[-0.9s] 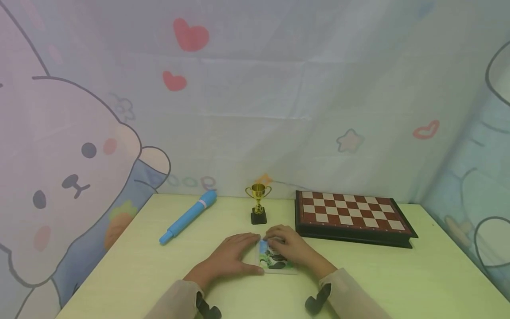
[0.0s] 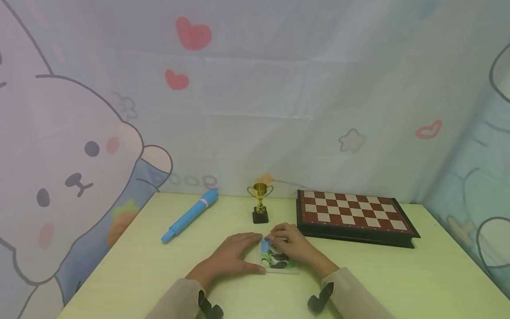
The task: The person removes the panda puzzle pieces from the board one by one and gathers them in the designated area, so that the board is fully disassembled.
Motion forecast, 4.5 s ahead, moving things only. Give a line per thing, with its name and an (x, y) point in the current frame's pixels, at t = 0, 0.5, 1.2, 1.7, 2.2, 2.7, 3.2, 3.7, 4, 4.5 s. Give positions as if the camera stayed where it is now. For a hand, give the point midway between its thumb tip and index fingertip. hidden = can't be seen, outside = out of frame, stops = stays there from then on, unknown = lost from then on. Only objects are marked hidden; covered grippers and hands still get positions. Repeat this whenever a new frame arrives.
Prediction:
blue sky corner puzzle piece: (266, 243) (267, 240) (287, 243) (310, 249) hidden hidden hidden hidden hidden hidden
right hand: (266, 234) (263, 235) (281, 238) (303, 239) (271, 240) (267, 240) stops

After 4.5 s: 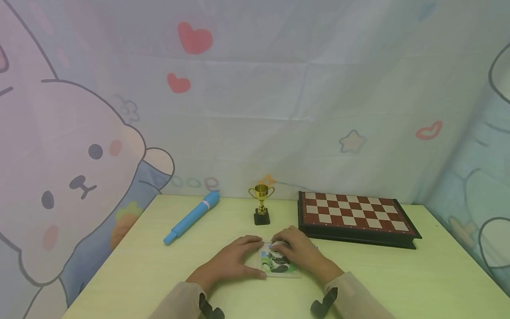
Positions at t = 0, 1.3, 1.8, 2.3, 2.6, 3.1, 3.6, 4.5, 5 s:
panda face puzzle piece: (277, 246) (278, 247) (277, 246) (277, 246) (278, 247) (278, 245) (297, 247) (327, 252) (325, 252)
right hand: (269, 239) (270, 239) (270, 239) (270, 238) (271, 242) (271, 238) (290, 238) (319, 241) (317, 243)

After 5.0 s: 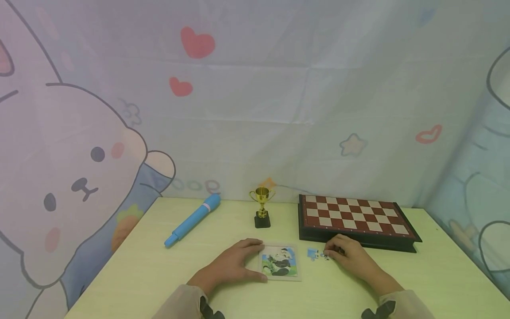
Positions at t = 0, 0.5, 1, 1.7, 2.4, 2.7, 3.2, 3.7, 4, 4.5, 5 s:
panda ear and sky corner puzzle piece: (290, 252) (290, 252) (290, 252) (290, 250) (290, 249) (290, 248) (291, 247) (303, 243) (318, 242) (345, 250) (343, 255)
right hand: (318, 246) (313, 244) (281, 244) (281, 245) (282, 244) (282, 244) (282, 243) (294, 239) (308, 237) (333, 243) (334, 248)

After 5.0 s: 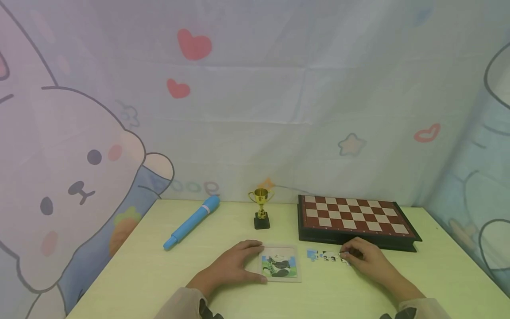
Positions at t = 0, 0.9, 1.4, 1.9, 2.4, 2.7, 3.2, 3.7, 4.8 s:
blue and green bamboo puzzle piece: (267, 261) (267, 261) (267, 261) (267, 261) (267, 261) (266, 260) (267, 259) (267, 259) (275, 251)
right hand: (334, 248) (333, 247) (331, 245) (314, 244) (268, 250) (263, 253) (264, 253) (263, 254) (272, 247)

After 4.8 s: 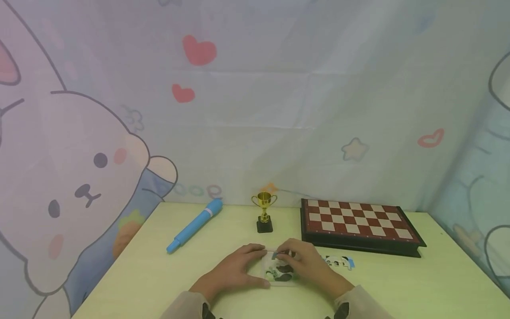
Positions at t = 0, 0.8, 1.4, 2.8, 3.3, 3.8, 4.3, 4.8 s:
blue and green bamboo puzzle piece: (278, 255) (316, 268) (316, 271) hidden hidden hidden hidden hidden
right hand: (275, 251) (309, 262) (310, 264) (275, 256) stops

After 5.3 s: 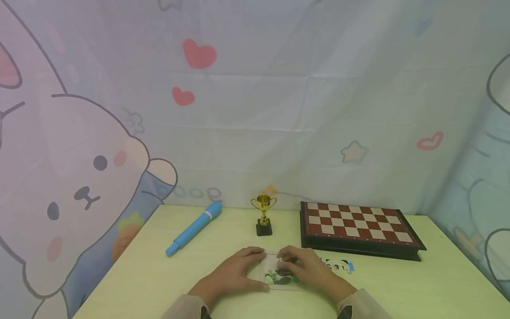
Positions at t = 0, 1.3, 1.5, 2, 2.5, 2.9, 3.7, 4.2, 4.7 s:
black and white panda body puzzle piece: (282, 263) (323, 265) (337, 271) (341, 277) (339, 280) hidden hidden hidden hidden
right hand: (275, 256) (312, 255) (326, 259) (330, 265) (328, 268) (307, 260) (288, 256) stops

